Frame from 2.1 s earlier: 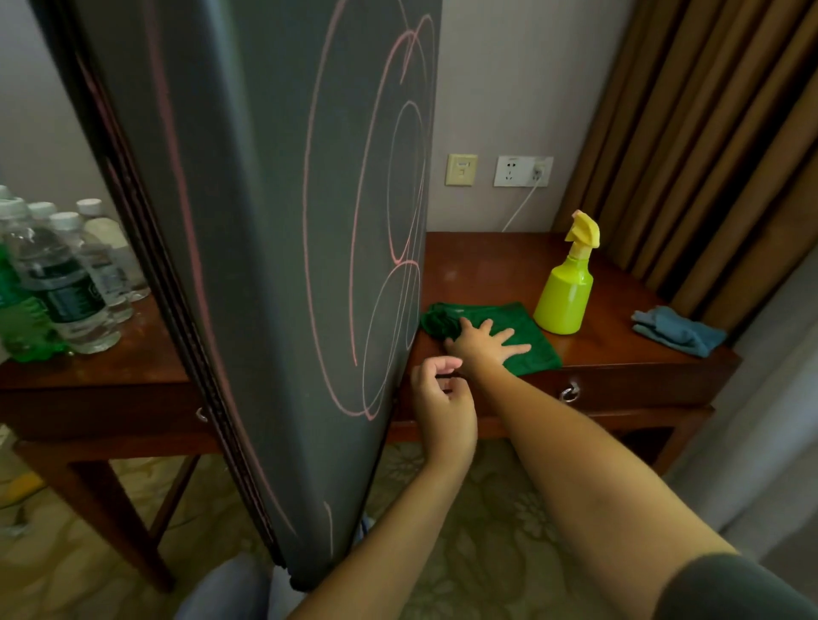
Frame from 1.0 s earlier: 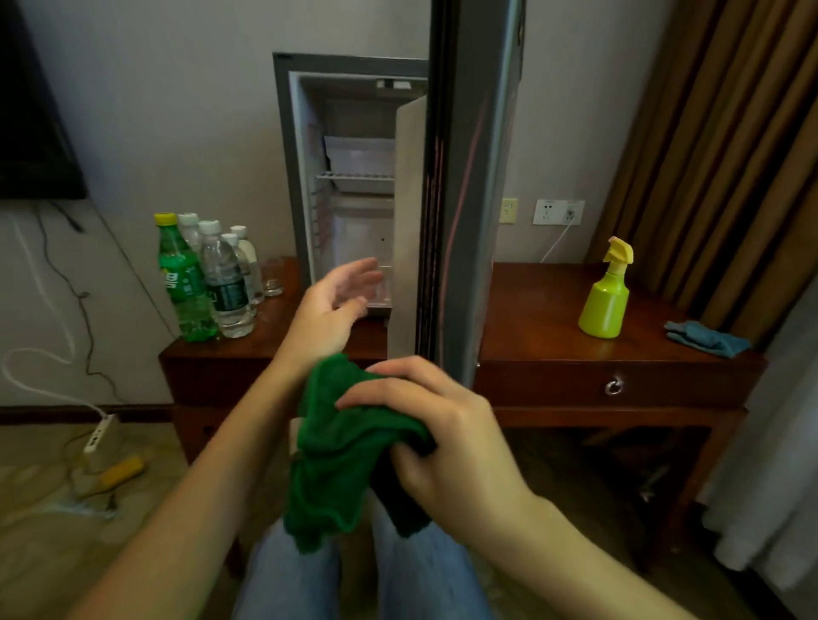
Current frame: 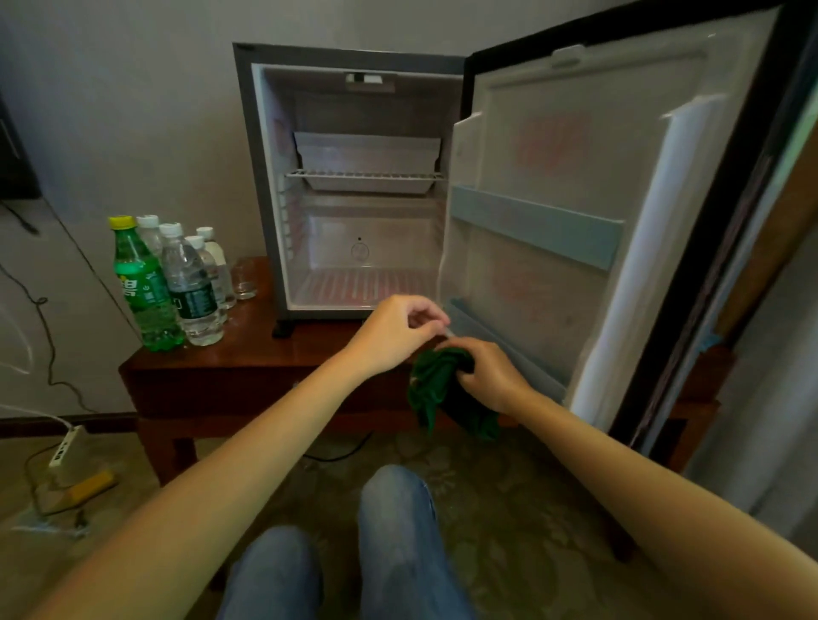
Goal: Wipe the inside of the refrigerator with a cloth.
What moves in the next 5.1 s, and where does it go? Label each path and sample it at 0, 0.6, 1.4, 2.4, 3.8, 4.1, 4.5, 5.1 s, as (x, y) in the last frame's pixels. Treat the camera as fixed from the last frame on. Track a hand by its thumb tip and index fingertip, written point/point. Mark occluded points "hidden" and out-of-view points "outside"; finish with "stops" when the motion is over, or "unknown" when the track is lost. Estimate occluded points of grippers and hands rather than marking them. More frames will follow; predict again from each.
green cloth: (447, 390) (491, 382) (356, 299) (362, 279) (339, 283) (334, 305) (338, 283) (343, 290)
mini fridge door: (601, 230) (408, 268) stops
left hand: (443, 320)/(451, 321) (400, 336)/(406, 340) (340, 272)/(372, 309) (288, 284)/(288, 280) (297, 291)/(284, 283) stops
right hand: (465, 373)/(436, 352) (502, 367)/(478, 350) (376, 296)/(351, 277) (361, 271)/(356, 240) (306, 267)/(316, 268) (299, 291)/(300, 292) (309, 272)/(319, 278) (315, 276)/(324, 281)

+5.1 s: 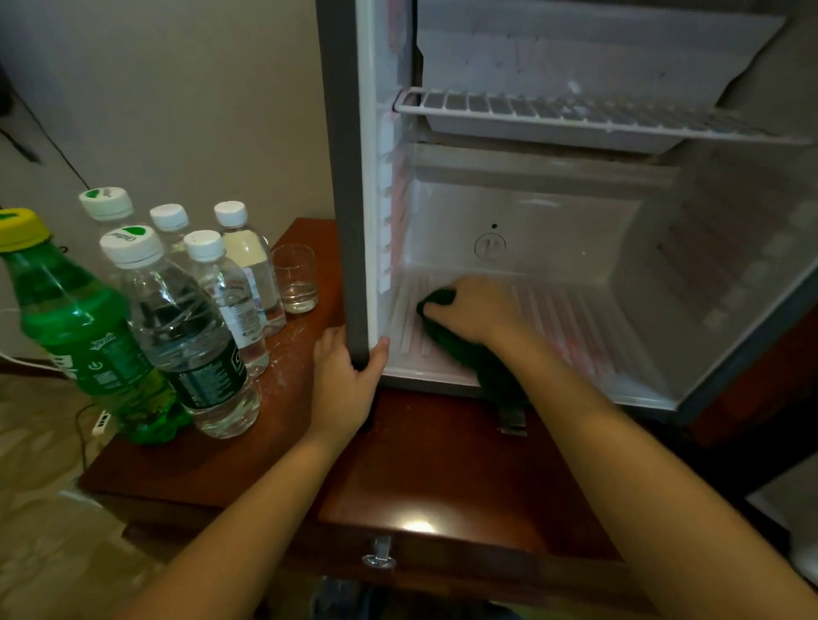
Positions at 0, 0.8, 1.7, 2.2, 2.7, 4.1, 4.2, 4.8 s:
green cloth: (473, 348) (528, 435) (512, 331) (477, 331) (456, 362) (562, 414) (571, 430) (568, 429)
left hand: (384, 339)/(369, 324) (385, 336)/(370, 322) (386, 338)/(370, 324) (388, 336)/(376, 326) (385, 336)/(370, 322) (381, 339)/(364, 320) (383, 338)/(362, 319) (573, 398)/(508, 352)
right hand: (424, 317)/(436, 320) (458, 374)/(454, 349) (478, 294)/(497, 303) (434, 297)/(445, 297) (402, 321)/(402, 312) (523, 356)/(526, 356) (529, 370)/(526, 355) (622, 446)/(622, 402)

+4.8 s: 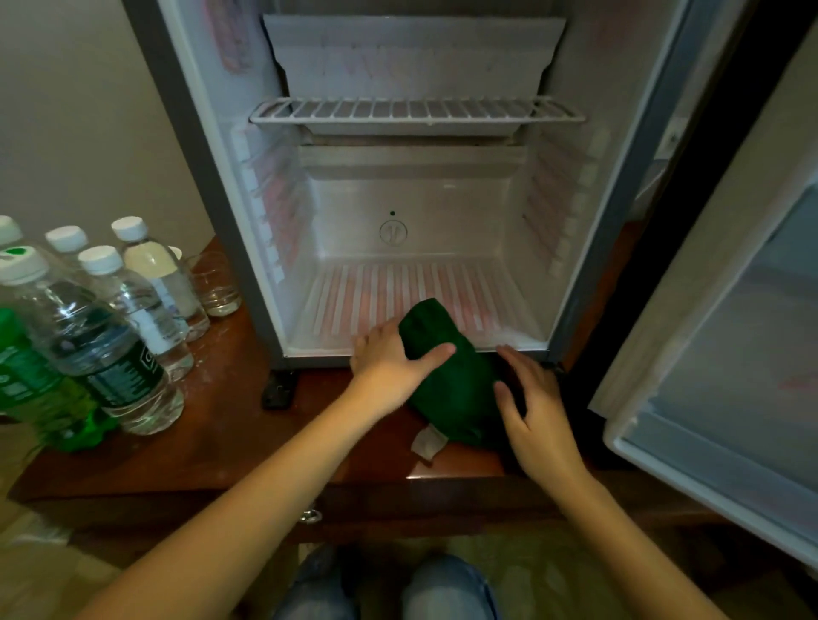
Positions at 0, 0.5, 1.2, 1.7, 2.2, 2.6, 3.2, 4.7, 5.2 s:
green cloth: (454, 377) (422, 383) (429, 466) (498, 491) (395, 370) (395, 373) (389, 363) (423, 372) (443, 333)
left hand: (451, 349)/(403, 321) (431, 328)/(442, 310) (440, 411)/(453, 395) (495, 439)/(510, 415) (440, 317)/(452, 294) (448, 355)/(443, 317) (435, 335)/(462, 318) (471, 328)/(493, 311) (483, 300)/(498, 289)
right hand: (495, 383)/(495, 347) (497, 398)/(495, 359) (495, 407)/(487, 368) (487, 419)/(486, 376) (502, 407)/(484, 371) (472, 393)/(461, 369) (481, 394)/(463, 371) (491, 396)/(472, 371) (491, 394)/(471, 369)

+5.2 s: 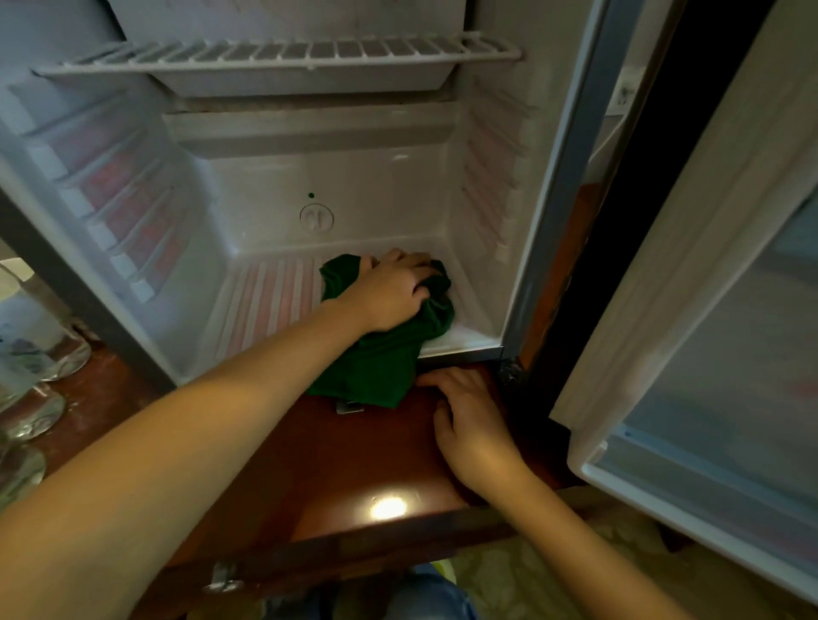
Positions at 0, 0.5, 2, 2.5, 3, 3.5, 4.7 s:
green cloth: (383, 335) (372, 318) (363, 383) (394, 373) (386, 371) (272, 412) (363, 441)
left hand: (426, 293)/(444, 277) (413, 266)/(425, 251) (417, 357)/(435, 323) (450, 353)/(484, 322) (444, 355)/(481, 325) (306, 385)/(339, 349) (305, 393)/(335, 372)
right hand: (441, 406)/(416, 378) (439, 408)/(407, 383) (445, 414)/(415, 382) (453, 404)/(434, 386) (450, 398)/(431, 376) (454, 403)/(425, 378) (362, 391)/(364, 372)

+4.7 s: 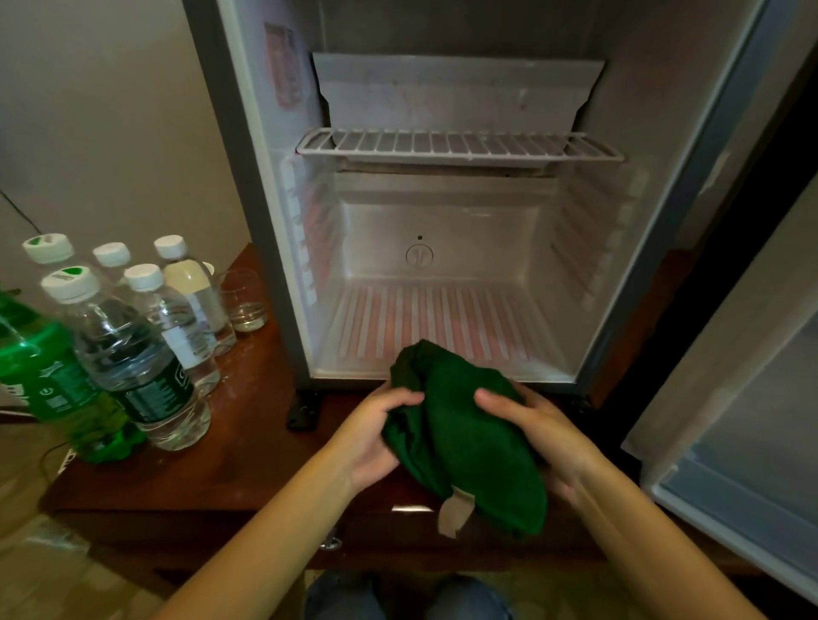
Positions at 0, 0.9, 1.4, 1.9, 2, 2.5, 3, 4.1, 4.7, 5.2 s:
green cloth: (463, 435) (458, 430) (481, 411) (493, 360) (490, 356) (437, 303) (404, 308) (401, 296) (395, 302) (528, 337)
left hand: (422, 389)/(438, 379) (424, 378)/(463, 387) (433, 380)/(418, 367) (277, 328)/(277, 325) (267, 321)/(272, 309) (263, 320)/(264, 307) (321, 318)/(277, 293) (325, 324)/(273, 297) stops
right hand: (473, 393)/(467, 381) (437, 372)/(441, 334) (482, 390)/(480, 369) (451, 390)/(446, 330) (444, 387)/(432, 334) (386, 307)/(386, 293) (356, 295)/(367, 283) (354, 285)/(349, 271) (357, 290)/(358, 277) (503, 308)/(509, 309)

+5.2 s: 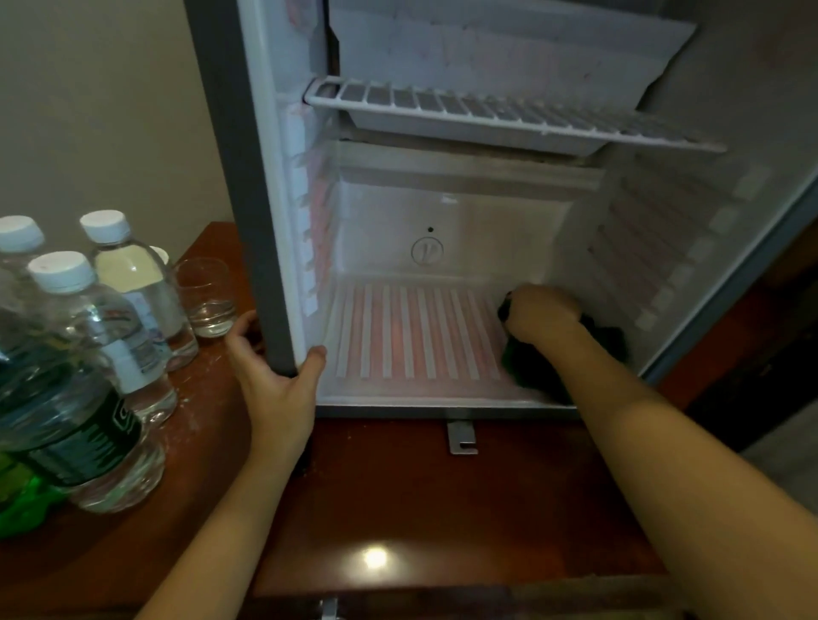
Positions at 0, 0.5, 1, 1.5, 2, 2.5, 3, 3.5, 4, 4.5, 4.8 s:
green cloth: (552, 352) (535, 336) (577, 470) (554, 339) (597, 473) (548, 346) (435, 414) (547, 419) (578, 494) (434, 356) (459, 396)
right hand: (526, 317)/(529, 317) (513, 298)/(518, 306) (563, 392)/(540, 350) (527, 303)/(533, 300) (587, 402)/(574, 380) (543, 329)/(551, 330) (377, 421)/(362, 359) (502, 414)/(497, 366) (584, 472)/(598, 394) (404, 393)/(361, 347) (437, 422)/(382, 397)

